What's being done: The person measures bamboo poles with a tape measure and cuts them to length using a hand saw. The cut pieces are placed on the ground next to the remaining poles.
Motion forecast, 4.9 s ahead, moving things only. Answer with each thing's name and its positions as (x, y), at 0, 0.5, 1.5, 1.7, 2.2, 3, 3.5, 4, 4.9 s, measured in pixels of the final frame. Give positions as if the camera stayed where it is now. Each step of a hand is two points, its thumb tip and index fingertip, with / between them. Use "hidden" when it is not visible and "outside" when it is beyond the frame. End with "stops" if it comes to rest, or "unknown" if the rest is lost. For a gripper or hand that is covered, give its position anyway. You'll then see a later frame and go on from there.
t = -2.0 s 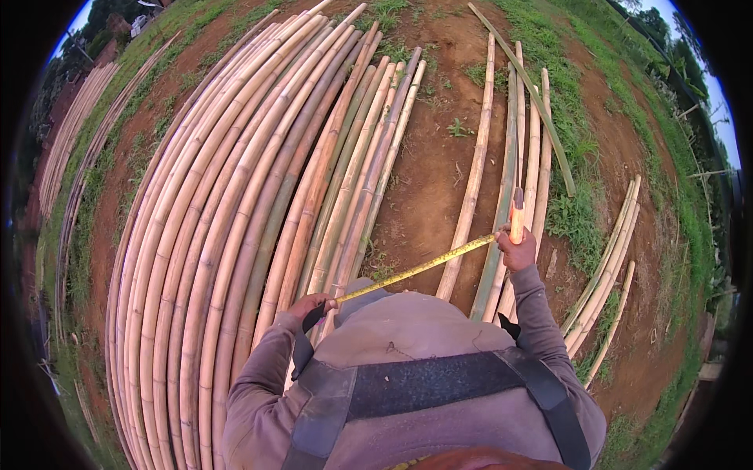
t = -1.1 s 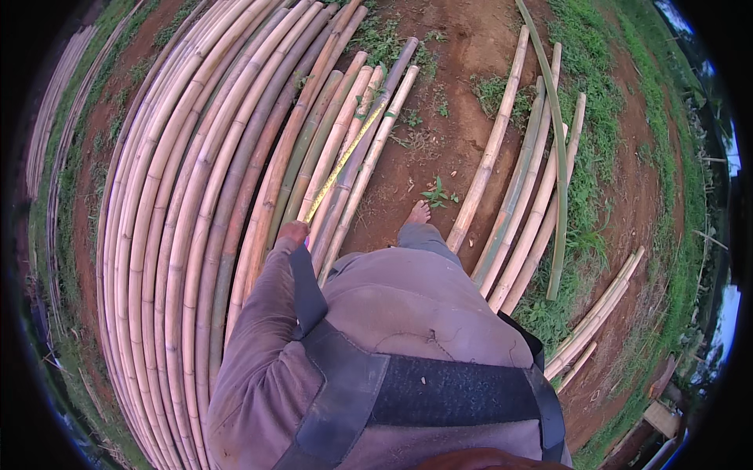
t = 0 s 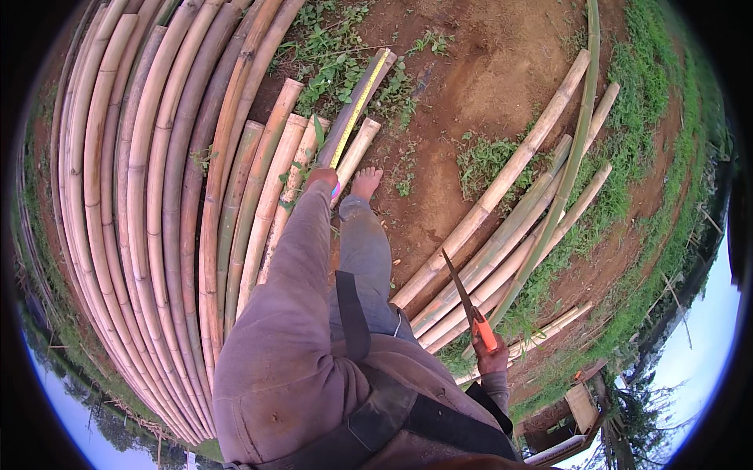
teal tape measure with yellow blade: (334, 188) (330, 196) (287, 411) (281, 422) (258, 422) (245, 394) (252, 370) stops
hand saw with orange handle: (468, 305) (477, 289) (421, 321) (381, 350) (333, 383) (293, 408) (273, 403) (273, 390) (276, 387)
left hand: (328, 171)/(327, 178) (328, 183)/(323, 188) (286, 413)/(285, 409) (282, 424)/(282, 420) (256, 424)/(258, 421) (244, 395)/(248, 394) (251, 372)/(252, 369) stops
right hand: (473, 342)/(482, 339) (481, 323)/(491, 321) (426, 327)/(432, 320) (385, 354)/(390, 349) (329, 389)/(332, 386) (300, 420)/(305, 417) (281, 421)/(284, 415) (283, 404)/(283, 399) (286, 400)/(285, 395)

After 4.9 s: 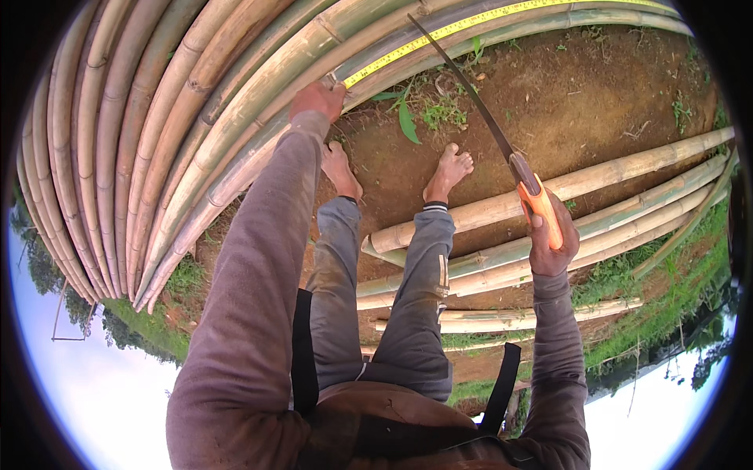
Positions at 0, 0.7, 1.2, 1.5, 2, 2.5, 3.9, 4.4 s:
teal tape measure with yellow blade: (338, 89) (338, 89) (403, 101) (425, 165) (332, 217) (268, 286) (237, 228) (225, 208)
hand saw with orange handle: (506, 150) (505, 151) (615, 225) (609, 265) (569, 249) (497, 256) (520, 111) (477, 53)
left hand: (342, 86)/(325, 96) (342, 87)/(326, 94) (421, 100)/(411, 101) (441, 167)/(429, 156) (342, 220)/(338, 214) (274, 279)/(278, 275) (240, 213)/(244, 219) (239, 200)/(242, 207)
right hand: (537, 215)/(547, 190) (529, 216)/(542, 192) (609, 304)/(608, 285) (610, 320)/(602, 311) (579, 297)/(578, 281) (501, 285)/(509, 253) (465, 109)/(475, 98) (439, 46)/(453, 43)

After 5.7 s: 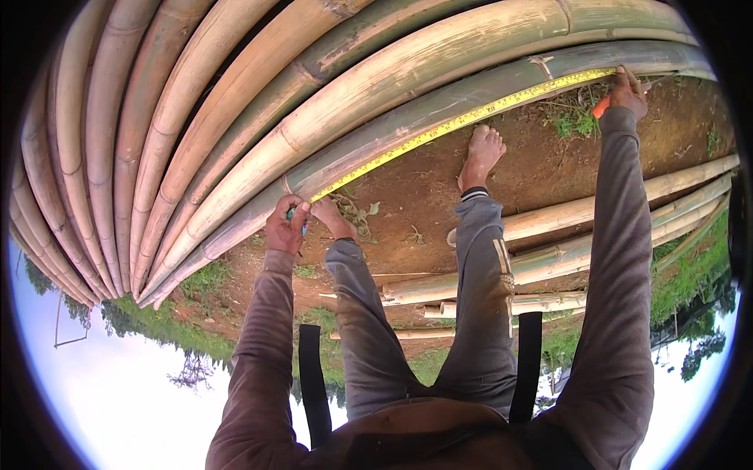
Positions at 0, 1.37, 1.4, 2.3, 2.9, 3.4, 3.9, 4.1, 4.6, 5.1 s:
teal tape measure with yellow blade: (294, 214) (247, 228) (247, 228) (235, 244) (198, 260) (199, 263) (198, 261) (197, 259) (198, 268) (224, 276)
hand saw with orange handle: (604, 106) (407, 101) (348, 107) (267, 137) (270, 129) (277, 130) (243, 200) (228, 293) (250, 311) (254, 306)
left hand: (306, 205)/(301, 204) (258, 217)/(253, 225) (258, 217)/(254, 224) (246, 232)/(241, 235) (208, 253)/(207, 256) (207, 254)/(205, 259) (204, 249)/(202, 251) (201, 247)/(198, 245) (207, 258)/(201, 249) (234, 269)/(228, 266)
right hand: (618, 66)/(619, 64) (368, 167)/(366, 152) (335, 178)/(326, 166) (278, 202)/(281, 188) (294, 184)/(296, 167) (302, 179)/(300, 164) (262, 214)/(258, 202) (249, 308)/(250, 303) (268, 330)/(266, 324) (270, 324)/(268, 315)

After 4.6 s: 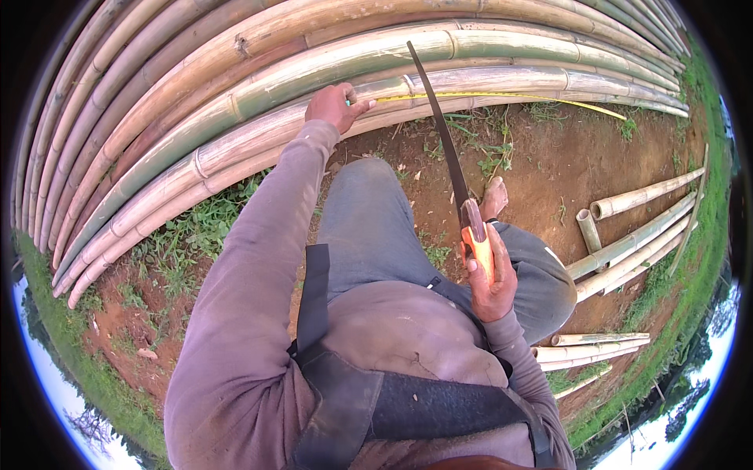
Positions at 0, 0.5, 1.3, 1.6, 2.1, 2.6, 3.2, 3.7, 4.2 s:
teal tape measure with yellow blade: (349, 102) (276, 226) (258, 273) stops
hand saw with orange handle: (461, 194) (448, 211) (418, 220) (416, 212) (421, 211) (538, 168) (559, 100) (566, 209) (581, 167)
left hand: (374, 106)/(350, 103) (296, 227)/(280, 224) (354, 122)/(351, 84) (349, 114)/(354, 86) (342, 124)/(343, 88) (342, 124)/(338, 86) (335, 131)/(338, 92) (331, 126)/(332, 93) (336, 125)/(336, 87)
right hand: (472, 261)/(490, 227) (463, 257)/(476, 226) (469, 259)/(477, 235) (475, 251)/(482, 225) (460, 252)/(470, 226) (531, 241)/(539, 218) (535, 185)/(540, 159) (533, 246)/(539, 218) (547, 179)/(556, 163)

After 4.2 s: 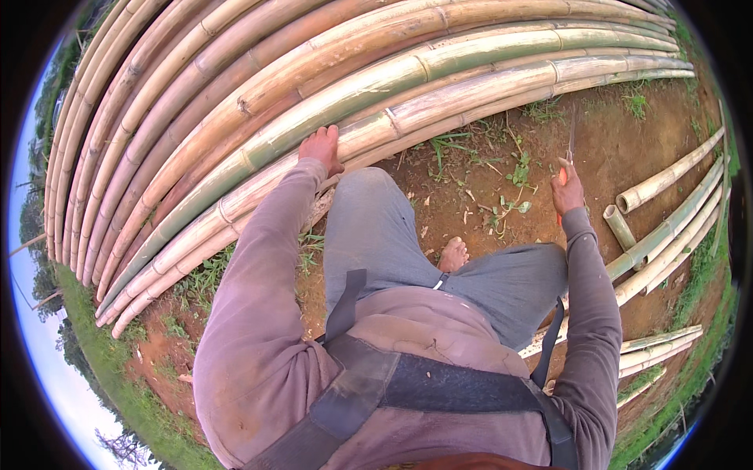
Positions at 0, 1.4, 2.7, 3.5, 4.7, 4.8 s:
hand saw with orange handle: (571, 153) (540, 160) (540, 160) (540, 160) (615, 205) (632, 185)
long gray-green bamboo pole: (391, 122) (381, 140) (371, 144) (356, 141) (411, 116) (415, 115)
left hand: (338, 167)/(332, 132) (313, 196)/(302, 149) (364, 167)/(348, 129) (353, 166)/(342, 130) (416, 113)/(389, 106) (420, 105)/(390, 108)
right hand: (553, 177)/(560, 158) (442, 92)/(438, 101) (441, 96)/(443, 105) (525, 243)/(533, 242) (580, 240)/(585, 240) (594, 234)/(600, 231)

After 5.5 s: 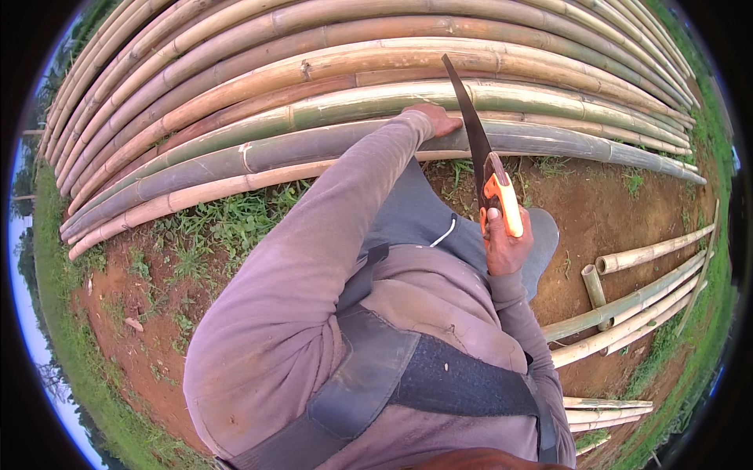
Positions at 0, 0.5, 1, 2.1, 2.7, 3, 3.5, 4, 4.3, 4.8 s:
hand saw with orange handle: (482, 153) (498, 150) (508, 160) (487, 160) (491, 166) (491, 150) (495, 148) (502, 165) (505, 212) (505, 219)
long gray-green bamboo pole: (456, 134) (468, 130) (470, 134) (469, 137) (469, 141) (471, 139) (474, 136) (476, 135) (470, 134) (469, 133)
left hand: (466, 125)/(444, 125) (472, 124)/(450, 120) (466, 122)/(449, 116) (476, 124)/(444, 119) (479, 128)/(446, 122) (480, 135)/(449, 120) (457, 155)/(450, 122) (460, 153)/(454, 121) (457, 152)/(449, 123) (454, 151)/(446, 118)
right hand: (496, 212)/(503, 207) (508, 203)/(513, 185) (526, 215)/(533, 196) (513, 216)/(524, 197) (517, 221)/(527, 204) (516, 192)/(526, 176) (517, 194)/(525, 180) (514, 206)/(525, 192) (518, 256)/(526, 240) (522, 261)/(529, 244)

